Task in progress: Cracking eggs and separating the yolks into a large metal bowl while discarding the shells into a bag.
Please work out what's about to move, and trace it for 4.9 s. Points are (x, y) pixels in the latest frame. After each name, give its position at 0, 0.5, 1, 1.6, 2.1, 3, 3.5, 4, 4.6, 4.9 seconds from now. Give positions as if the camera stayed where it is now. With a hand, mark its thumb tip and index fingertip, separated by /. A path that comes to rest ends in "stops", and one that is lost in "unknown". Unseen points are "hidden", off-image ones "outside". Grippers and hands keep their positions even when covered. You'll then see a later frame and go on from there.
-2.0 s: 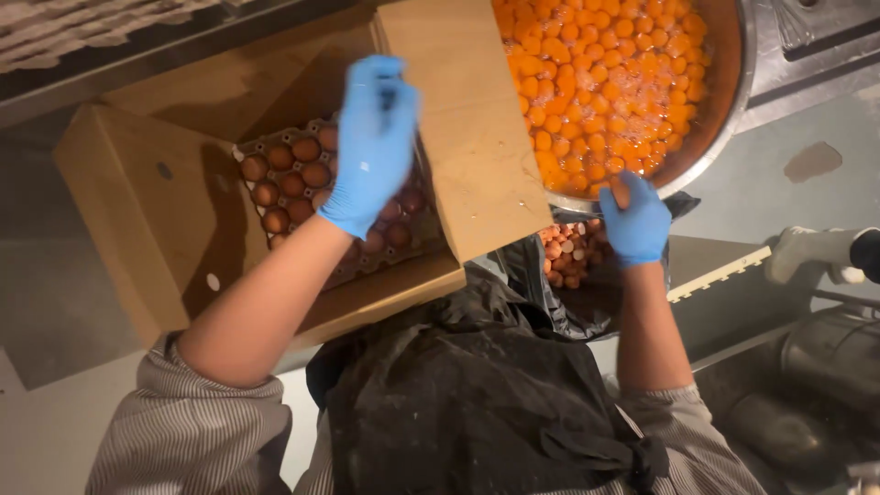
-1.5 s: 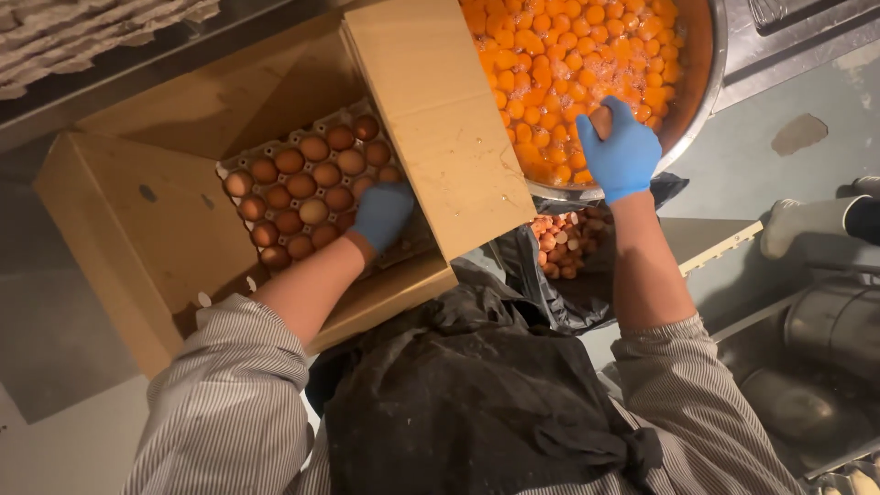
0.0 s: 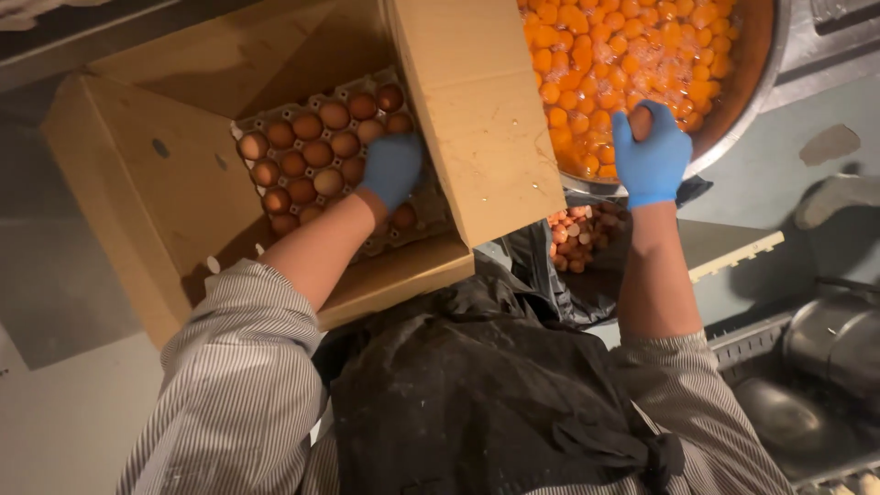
brown egg: (641, 122) (629, 226) hidden hidden hidden hidden hidden hidden hidden hidden
brown egg: hidden (360, 110) (621, 163) (644, 126) (600, 244) hidden hidden hidden hidden hidden
brown egg: (399, 124) (399, 124) hidden hidden (387, 97) (652, 142) (691, 207) hidden hidden hidden
brown egg: (389, 98) (389, 98) (389, 98) (389, 98) hidden hidden hidden (368, 78) (643, 173) (644, 159)
left hand: (414, 168)/(411, 158) (373, 141)/(368, 95) (464, 118)/(446, 66) (390, 137)/(392, 134) (394, 124)/(380, 82) (396, 125)/(389, 100) (386, 117)/(381, 105) (371, 98)/(354, 71) (469, 131)/(452, 124) (400, 221)/(400, 219)
right hand: (622, 115)/(645, 107) (619, 220)/(663, 189) (593, 164)/(622, 136) (627, 123)/(649, 112) (631, 218)/(671, 186) (633, 134)/(657, 127) (662, 199)/(684, 186) (647, 219)/(689, 191) (621, 165)/(643, 148) (619, 154)/(648, 140)

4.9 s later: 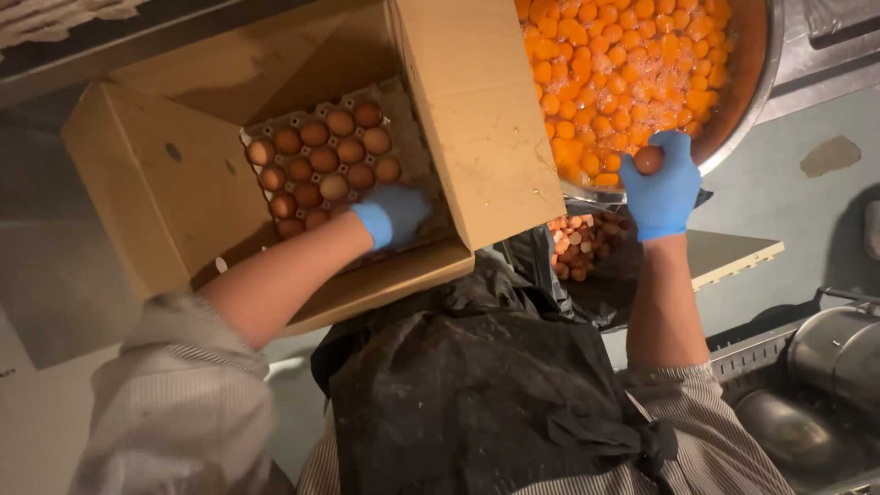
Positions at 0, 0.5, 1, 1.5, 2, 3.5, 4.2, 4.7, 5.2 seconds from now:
brown egg: (648, 161) (656, 128) (592, 247) hidden hidden hidden hidden hidden hidden
brown egg: hidden hidden (419, 175) (640, 189) (642, 132) hidden hidden hidden hidden
brown egg: (400, 198) (400, 198) hidden hidden hidden (672, 165) (626, 241) hidden hidden
brown egg: (386, 169) (386, 169) (386, 169) (386, 169) (386, 169) (398, 173) (398, 141) (662, 189) (667, 144)
left hand: (406, 221)/(407, 219) (413, 224)/(416, 219) (418, 204)/(420, 157) (456, 140)/(437, 83) (402, 212)/(394, 211) (402, 179)/(385, 168) (408, 171)/(403, 135) (578, 200)/(575, 141) (393, 155)/(374, 133)
right hand: (624, 157)/(653, 143) (635, 124)/(661, 116) (624, 231)/(678, 195) (619, 185)/(641, 163) (627, 131)/(650, 115) (653, 164)/(682, 152) (618, 242)/(666, 201) (619, 189)/(661, 162) (636, 142)/(672, 132)

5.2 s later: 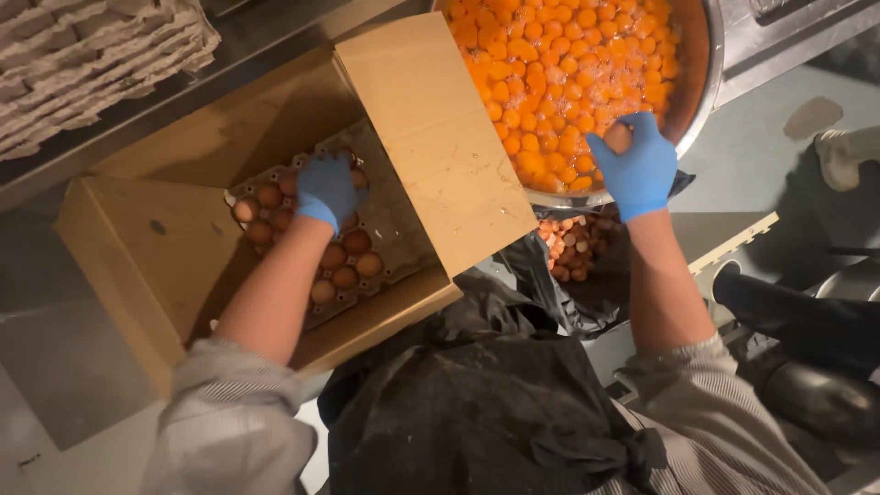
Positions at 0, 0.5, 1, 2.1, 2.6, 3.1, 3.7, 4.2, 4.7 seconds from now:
brown egg: (617, 138) (671, 168) hidden hidden hidden hidden hidden hidden hidden
brown egg: (357, 180) (418, 187) (511, 198) (665, 154) hidden hidden hidden hidden hidden
brown egg: (344, 157) (344, 157) (344, 157) (333, 157) (428, 200) (622, 186) (592, 117) (638, 232) hidden
brown egg: (369, 264) (369, 264) (369, 264) (369, 264) hidden hidden hidden (342, 185) (585, 183)
left hand: (363, 185)/(342, 167) (343, 178)/(341, 172) (505, 221)/(503, 164) (337, 169)/(329, 153) (432, 232)/(429, 166) (378, 212)/(369, 183) (374, 257)/(375, 251) (351, 213)/(340, 168) (462, 203)/(437, 142)
right hand: (590, 139)/(623, 125) (638, 158)/(670, 142) (547, 226)/(595, 163) (629, 157)/(661, 136) (582, 213)/(630, 163) (602, 182)/(624, 164) (574, 118)/(602, 100) (629, 230)/(668, 198) (560, 186)/(585, 152)

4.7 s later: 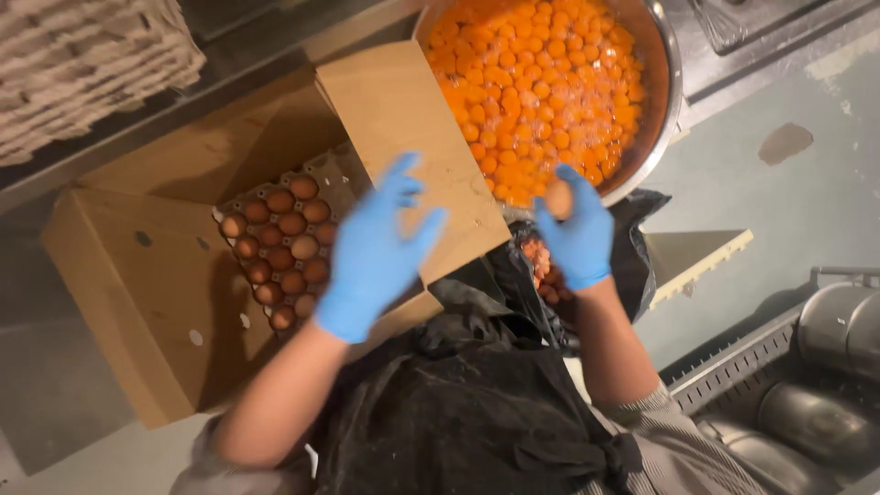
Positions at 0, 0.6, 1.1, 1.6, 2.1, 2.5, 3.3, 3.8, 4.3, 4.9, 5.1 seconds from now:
brown egg: (558, 199) (571, 147) (641, 198) hidden hidden hidden hidden hidden hidden hidden hidden
brown egg: (344, 253) (344, 253) (344, 253) (406, 250) (489, 246) (571, 198) (642, 212) hidden hidden hidden hidden
brown egg: (328, 232) (328, 232) (328, 232) (328, 232) (328, 232) (328, 232) (317, 208) (506, 257) (590, 189) (646, 197) (627, 248)
left hand: (442, 218)/(417, 162) (338, 269)/(321, 252) (338, 261)/(325, 255) (337, 259)/(326, 250) (479, 255)/(461, 219) (322, 212)/(304, 205) (320, 220)/(305, 196) (508, 267)/(495, 224) (294, 196)/(280, 185) (314, 220)/(313, 220) (318, 216)/(302, 191)
right hand: (536, 203)/(558, 171) (556, 148)/(575, 137) (610, 195)/(631, 181) (596, 231)/(622, 207) (487, 239)/(503, 197) (557, 195)/(576, 179) (620, 206)/(651, 188) (492, 263)/(509, 216) (564, 190)/(590, 173) (622, 187)/(649, 168) (608, 243)/(657, 215)

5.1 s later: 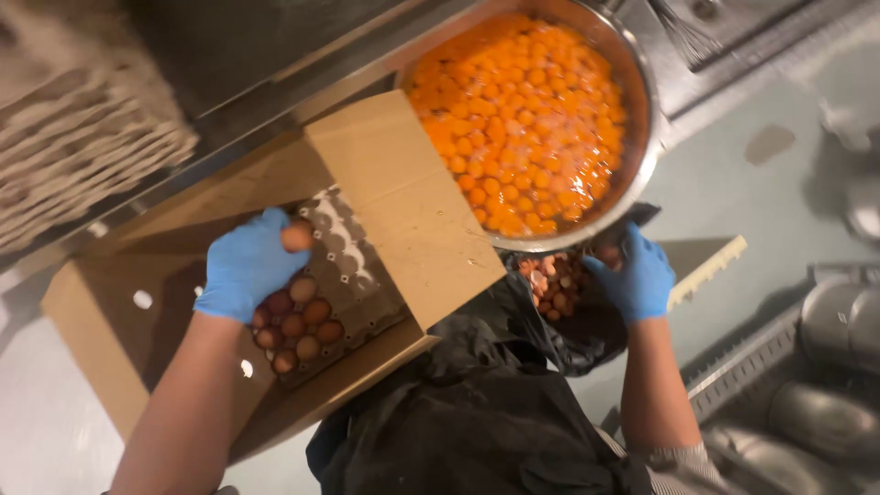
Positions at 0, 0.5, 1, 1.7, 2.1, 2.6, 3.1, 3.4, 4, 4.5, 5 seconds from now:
brown egg: (297, 237) (517, 234) (562, 193) (593, 253) hidden hidden hidden hidden hidden hidden hidden
brown egg: (282, 230) (282, 230) (289, 225) (301, 217) (516, 239) (564, 185) (618, 206) (600, 252) hidden hidden hidden
brown egg: (262, 245) (262, 245) (262, 245) (262, 245) (262, 245) (262, 245) (270, 223) (277, 205) (564, 209) (566, 180) (611, 196)
brown egg: (279, 265) (279, 265) (279, 265) (279, 265) (279, 265) (279, 265) (279, 265) (279, 265) (279, 265) (271, 250) (263, 235)
left hand: (303, 255)/(285, 231) (470, 262)/(448, 226) (298, 231)/(289, 220) (319, 243)/(292, 203) (493, 274)/(470, 226) (275, 243)/(257, 232) (270, 247)/(260, 246) (292, 230)/(274, 199) (391, 232)/(364, 201) (295, 267)/(282, 259) (267, 247)/(250, 239)
right hand: (590, 252)/(633, 221) (506, 233)/(520, 202) (548, 189)/(562, 178) (591, 246)/(615, 222) (494, 253)/(506, 217) (543, 184)/(562, 170) (598, 192)/(615, 179) (588, 255)/(614, 225) (540, 207)/(561, 187) (546, 179)/(571, 164) (586, 190)/(608, 173)

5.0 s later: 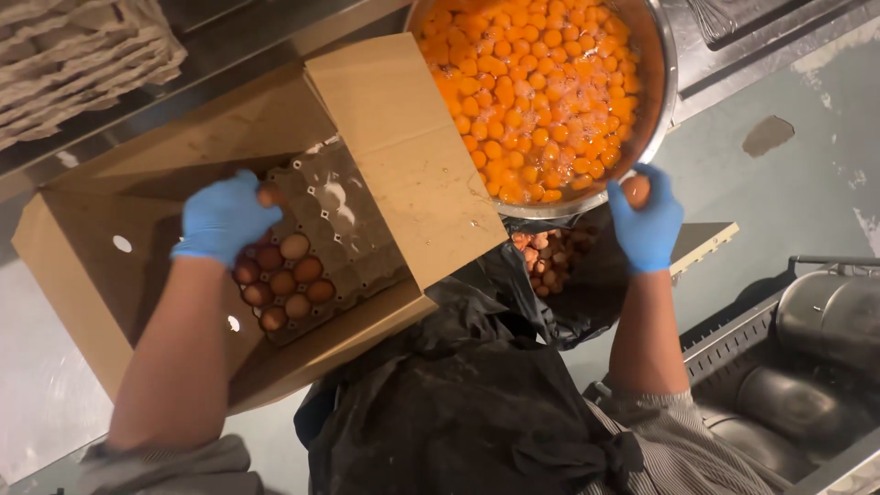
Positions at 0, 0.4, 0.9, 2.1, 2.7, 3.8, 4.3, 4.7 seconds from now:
brown egg: (268, 195) (461, 233) (580, 204) hidden hidden hidden hidden hidden
pale brown egg: (294, 246) (294, 246) hidden (458, 230) (594, 192) hidden hidden hidden
brown egg: (308, 268) (308, 268) (308, 268) (308, 268) hidden (500, 240) (597, 187) (580, 151)
brown egg: (320, 292) (320, 292) (320, 292) (320, 292) (320, 292) (320, 292) (320, 292) (329, 272)
left hand: (271, 208)/(253, 198) (458, 252)/(454, 208) (311, 207)/(300, 194) (455, 254)/(453, 201) (313, 256)/(298, 247) (497, 257)/(490, 196) (336, 252)/(328, 244) (332, 281)/(329, 278)
right hand: (609, 181)/(634, 165) (542, 239)/(579, 194) (562, 199)/(580, 185) (562, 230)/(605, 186) (569, 196)/(594, 176) (510, 252)/(543, 195) (573, 192)/(593, 176) (561, 147)/(579, 137)

